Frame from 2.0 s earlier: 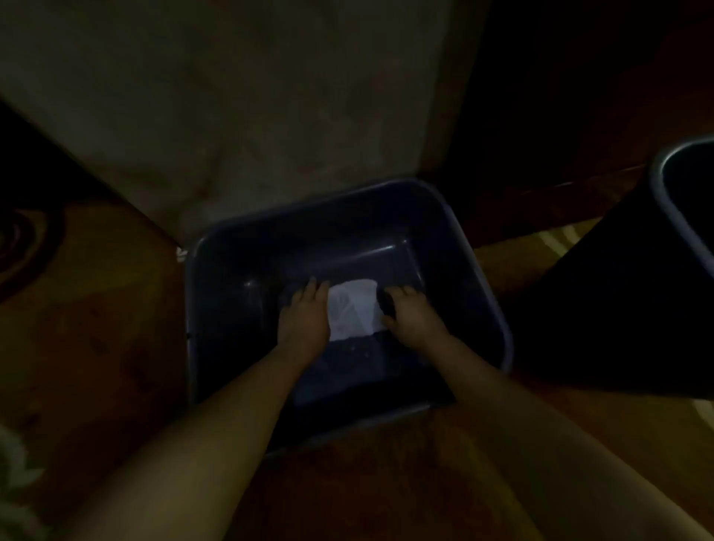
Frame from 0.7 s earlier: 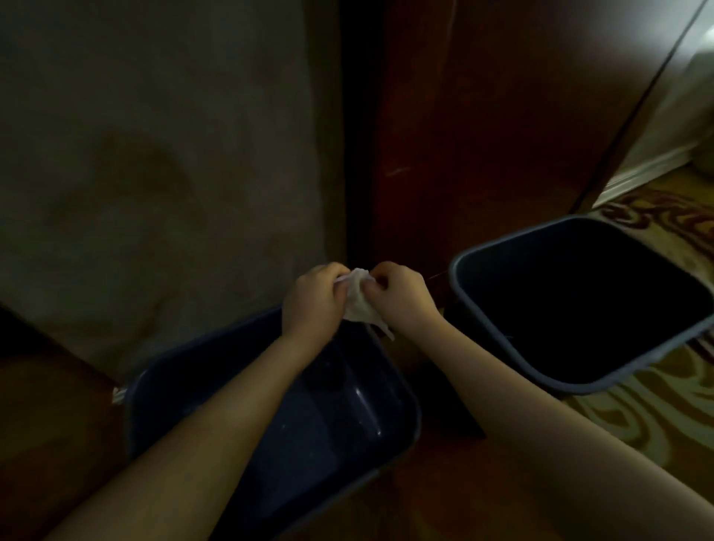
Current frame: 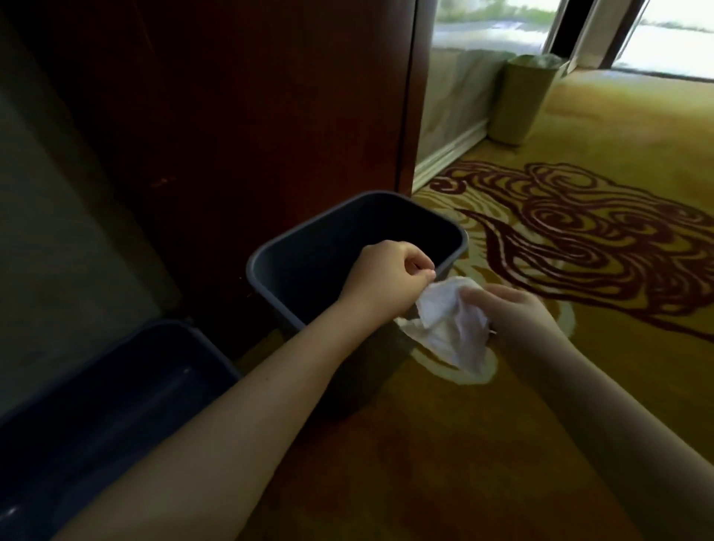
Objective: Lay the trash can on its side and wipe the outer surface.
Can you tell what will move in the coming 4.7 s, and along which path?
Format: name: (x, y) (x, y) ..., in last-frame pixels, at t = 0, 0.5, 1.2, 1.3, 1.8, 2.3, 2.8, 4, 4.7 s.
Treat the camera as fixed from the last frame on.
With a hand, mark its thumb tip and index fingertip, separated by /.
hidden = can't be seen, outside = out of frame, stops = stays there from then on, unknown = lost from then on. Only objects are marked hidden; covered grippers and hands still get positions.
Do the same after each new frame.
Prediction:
white wet wipe: (452, 323) (468, 343) (414, 284) (395, 303) (415, 309) (508, 315) (412, 283) (511, 374) (459, 391)
dark gray plastic trash can: (348, 299) (362, 295) (463, 338) (451, 350) (437, 350) (431, 355) (427, 353) (425, 347) (432, 349)
left hand: (432, 267)/(434, 260) (402, 292)/(397, 291) (369, 299)/(380, 299) (356, 311)/(365, 311) (354, 309)/(368, 315) (354, 309)/(364, 315) (353, 308)/(366, 315) (339, 298)/(353, 307) (346, 292)/(355, 304)
right hand: (458, 290)/(459, 288) (486, 321)/(481, 317) (384, 292)/(380, 294) (368, 319)/(365, 314) (399, 325)/(401, 296) (522, 319)/(513, 307) (400, 292)/(399, 269) (498, 392)/(499, 364) (444, 422)/(441, 377)

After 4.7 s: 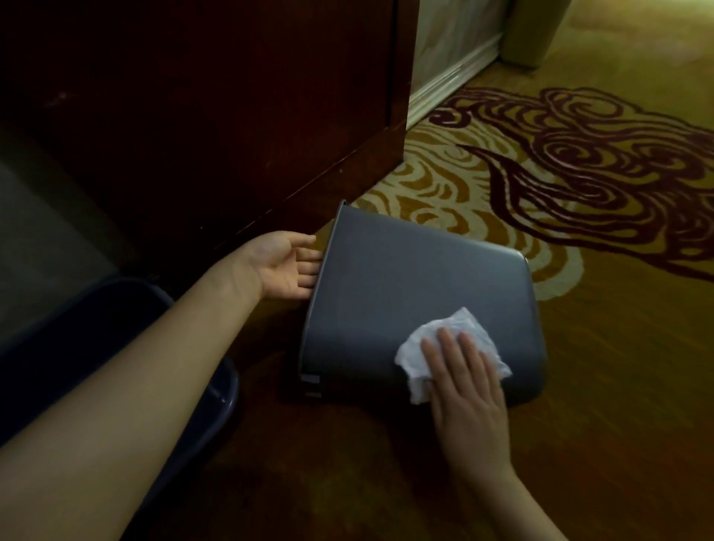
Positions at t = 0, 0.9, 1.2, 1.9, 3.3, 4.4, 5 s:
white wet wipe: (448, 351) (483, 334) (509, 327) (389, 231) (488, 227) (422, 277) (507, 272)
dark gray plastic trash can: (418, 307) (414, 311) (426, 268) (428, 269) (419, 262) (430, 264) (431, 268)
left hand: (320, 243)/(333, 257) (354, 204)/(356, 214) (349, 152)/(363, 163) (299, 194)/(282, 156) (360, 285)/(348, 199) (352, 290)/(350, 193) (368, 251)/(354, 169)
right hand: (431, 385)/(430, 337) (468, 343)/(459, 323) (513, 328)/(498, 300) (403, 233)/(397, 195) (479, 228)/(478, 203) (415, 311)/(412, 263) (499, 286)/(508, 252)

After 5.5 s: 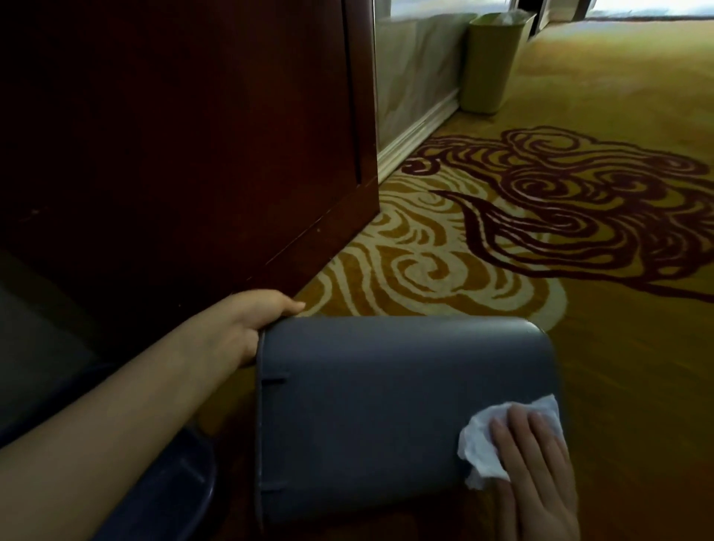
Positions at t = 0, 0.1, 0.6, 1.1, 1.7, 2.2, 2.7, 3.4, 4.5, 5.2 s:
white wet wipe: (504, 437) (499, 420) (460, 303) (323, 369) (352, 302) (420, 304) (347, 304) (345, 340) (457, 307) (443, 370)
dark gray plastic trash can: (373, 339) (369, 340) (354, 343) (354, 340) (351, 346) (347, 344) (343, 341) (341, 341) (342, 345) (345, 349)

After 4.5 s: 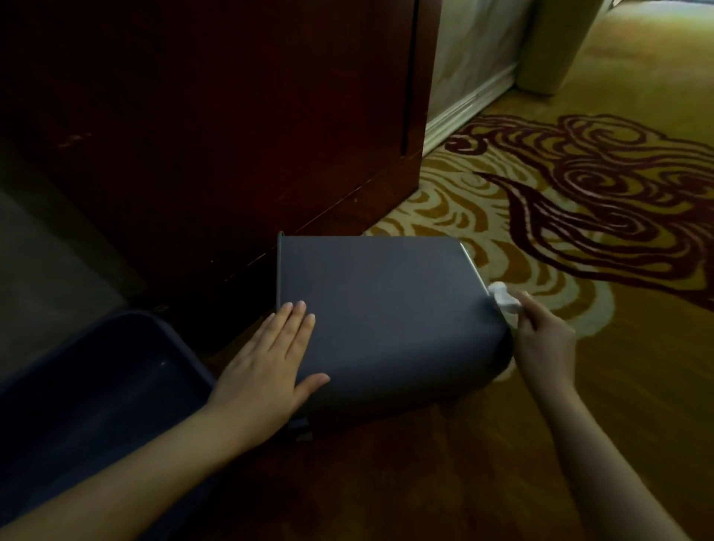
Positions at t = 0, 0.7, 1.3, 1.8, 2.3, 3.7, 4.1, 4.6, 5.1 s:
white wet wipe: (504, 298) (483, 363) (391, 456) (439, 420) (502, 371) (534, 290) (367, 206) (565, 272) (445, 294)
dark gray plastic trash can: (385, 323) (385, 327) (382, 323) (380, 307) (376, 277) (449, 280) (453, 288) (436, 281) (429, 289)
left hand: (329, 375)/(308, 301) (328, 368)/(303, 302) (281, 253)/(276, 260) unknown
right hand: (525, 312)/(523, 291) (471, 387)/(486, 361) (411, 436)/(406, 417) unknown

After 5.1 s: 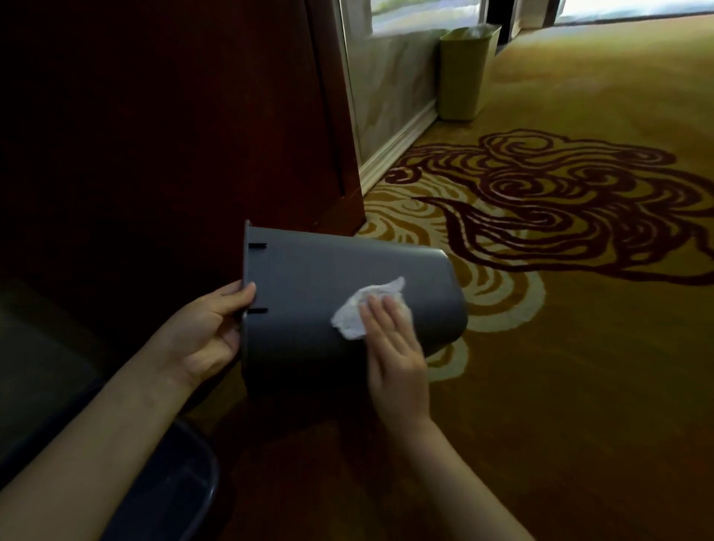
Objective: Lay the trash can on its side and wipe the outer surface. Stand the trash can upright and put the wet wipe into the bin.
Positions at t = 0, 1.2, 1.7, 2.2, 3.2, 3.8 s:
white wet wipe: (366, 309) (435, 262) (392, 319) (421, 382) (412, 278) (290, 331)
dark gray plastic trash can: (346, 307) (332, 286) (331, 322) (337, 332) (275, 339) (301, 343)
left hand: (257, 286)/(273, 276) (253, 303)/(277, 278) (262, 318)/(274, 276) (281, 314)/(295, 299) (209, 409)/(231, 393) (270, 316)/(275, 321)
right hand: (374, 338)/(368, 300) (442, 281)/(450, 251) (391, 347)/(396, 304) (426, 404)/(428, 374) (425, 237)/(418, 226) (296, 310)/(292, 315)

